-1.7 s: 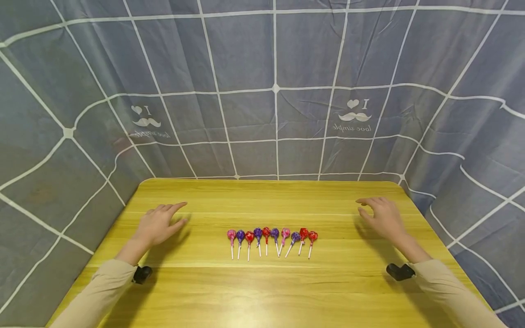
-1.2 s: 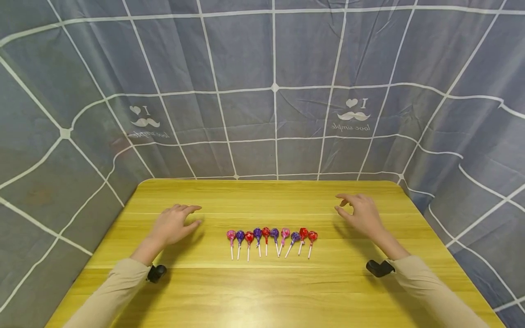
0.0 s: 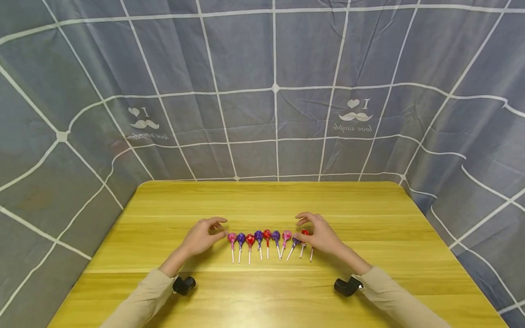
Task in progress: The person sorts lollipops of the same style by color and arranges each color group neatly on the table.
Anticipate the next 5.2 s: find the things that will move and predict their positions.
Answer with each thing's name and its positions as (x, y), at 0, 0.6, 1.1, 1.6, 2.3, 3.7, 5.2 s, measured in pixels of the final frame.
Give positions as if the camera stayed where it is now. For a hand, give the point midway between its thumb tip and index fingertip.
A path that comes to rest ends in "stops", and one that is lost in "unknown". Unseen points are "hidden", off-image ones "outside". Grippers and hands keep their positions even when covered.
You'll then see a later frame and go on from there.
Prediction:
pink lollipop: (231, 241) (231, 241) (231, 240) (231, 240) (229, 234) (227, 212) (247, 187)
pink lollipop: (286, 239) (286, 239) (287, 237) (287, 238) (285, 234) (287, 215) (271, 185)
left hand: (225, 227) (229, 234) (231, 236) (230, 237) (227, 232) (224, 208) (244, 185)
right hand: (292, 227) (286, 234) (284, 236) (284, 236) (281, 232) (285, 213) (268, 183)

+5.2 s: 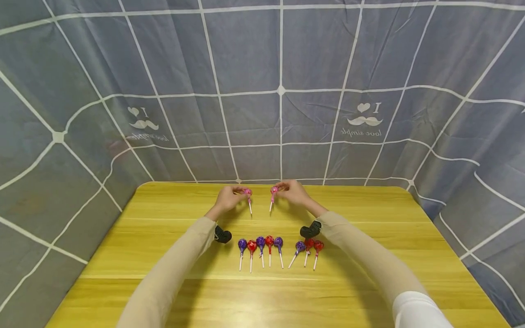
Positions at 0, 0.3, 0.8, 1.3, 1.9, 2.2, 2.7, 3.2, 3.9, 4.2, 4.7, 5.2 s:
pink lollipop: (249, 196) (249, 192) (256, 187) (256, 186) (256, 189) stops
pink lollipop: (274, 193) (272, 190) (268, 187) (265, 186) (263, 189) stops
left hand: (245, 193) (246, 189) (253, 185) (254, 183) (254, 186) (254, 187) (254, 188) (251, 187) (246, 195) (242, 200) (238, 216) (241, 235)
right hand: (271, 191) (269, 187) (266, 184) (263, 183) (261, 186) (262, 188) (262, 189) (266, 186) (275, 193) (281, 201) (284, 218) (280, 233)

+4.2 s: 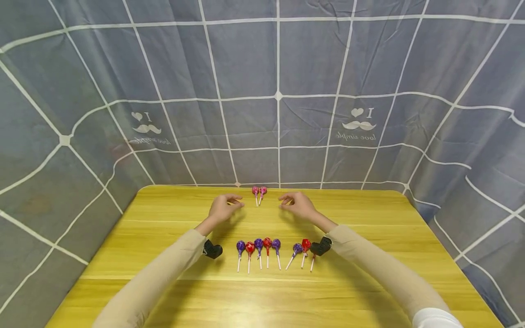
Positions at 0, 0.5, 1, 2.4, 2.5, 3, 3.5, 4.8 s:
purple lollipop: (240, 249) (240, 249) (240, 249) (241, 249) (241, 249) (238, 248) (233, 242) (244, 212)
purple lollipop: (276, 247) (276, 247) (276, 247) (276, 247) (276, 247) (277, 245) (281, 240) (273, 214)
left hand: (240, 201) (235, 216) (238, 235) (241, 247) (241, 248) (237, 247) (232, 241) (240, 210)
right hand: (277, 203) (280, 219) (276, 234) (272, 246) (272, 247) (273, 245) (277, 239) (270, 213)

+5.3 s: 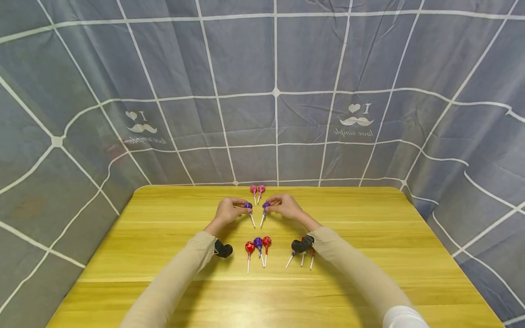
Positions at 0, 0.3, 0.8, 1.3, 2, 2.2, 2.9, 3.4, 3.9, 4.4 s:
left hand: (246, 207) (247, 205) (250, 206) (250, 206) (250, 206) (249, 206) (246, 207) (246, 217) (246, 230) (249, 236)
right hand: (263, 206) (260, 205) (258, 205) (258, 206) (259, 205) (260, 205) (273, 204) (282, 212) (289, 224) (294, 238)

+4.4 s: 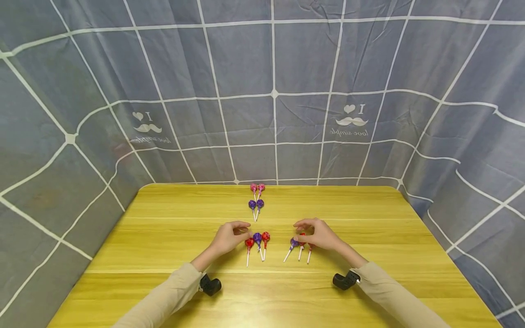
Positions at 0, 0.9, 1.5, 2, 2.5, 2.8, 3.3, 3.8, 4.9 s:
purple lollipop: (258, 241) (258, 241) (258, 238) (258, 238) (257, 235) (257, 232) (259, 224) (262, 214) (275, 202)
purple lollipop: (294, 243) (294, 243) (295, 242) (294, 242) (294, 233) (294, 231) (293, 223) (291, 213) (286, 203)
left hand: (248, 231) (258, 233) (259, 236) (258, 237) (256, 233) (256, 231) (258, 223) (261, 211) (273, 199)
right hand: (291, 233) (293, 239) (293, 242) (293, 241) (293, 233) (293, 230) (292, 222) (290, 211) (285, 200)

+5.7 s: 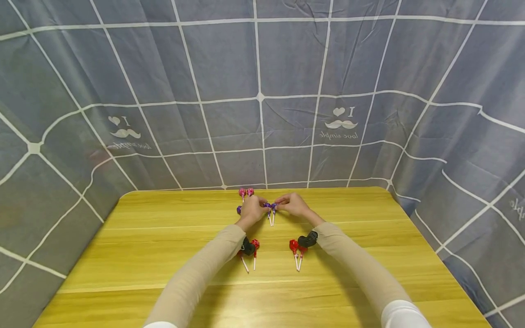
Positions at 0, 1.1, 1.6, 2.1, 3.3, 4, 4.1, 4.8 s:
left hand: (266, 206) (266, 206) (266, 207) (266, 206) (248, 219) (238, 239) (237, 241) (237, 249)
right hand: (273, 206) (273, 206) (273, 207) (274, 208) (279, 219) (259, 236) (256, 238) (249, 245)

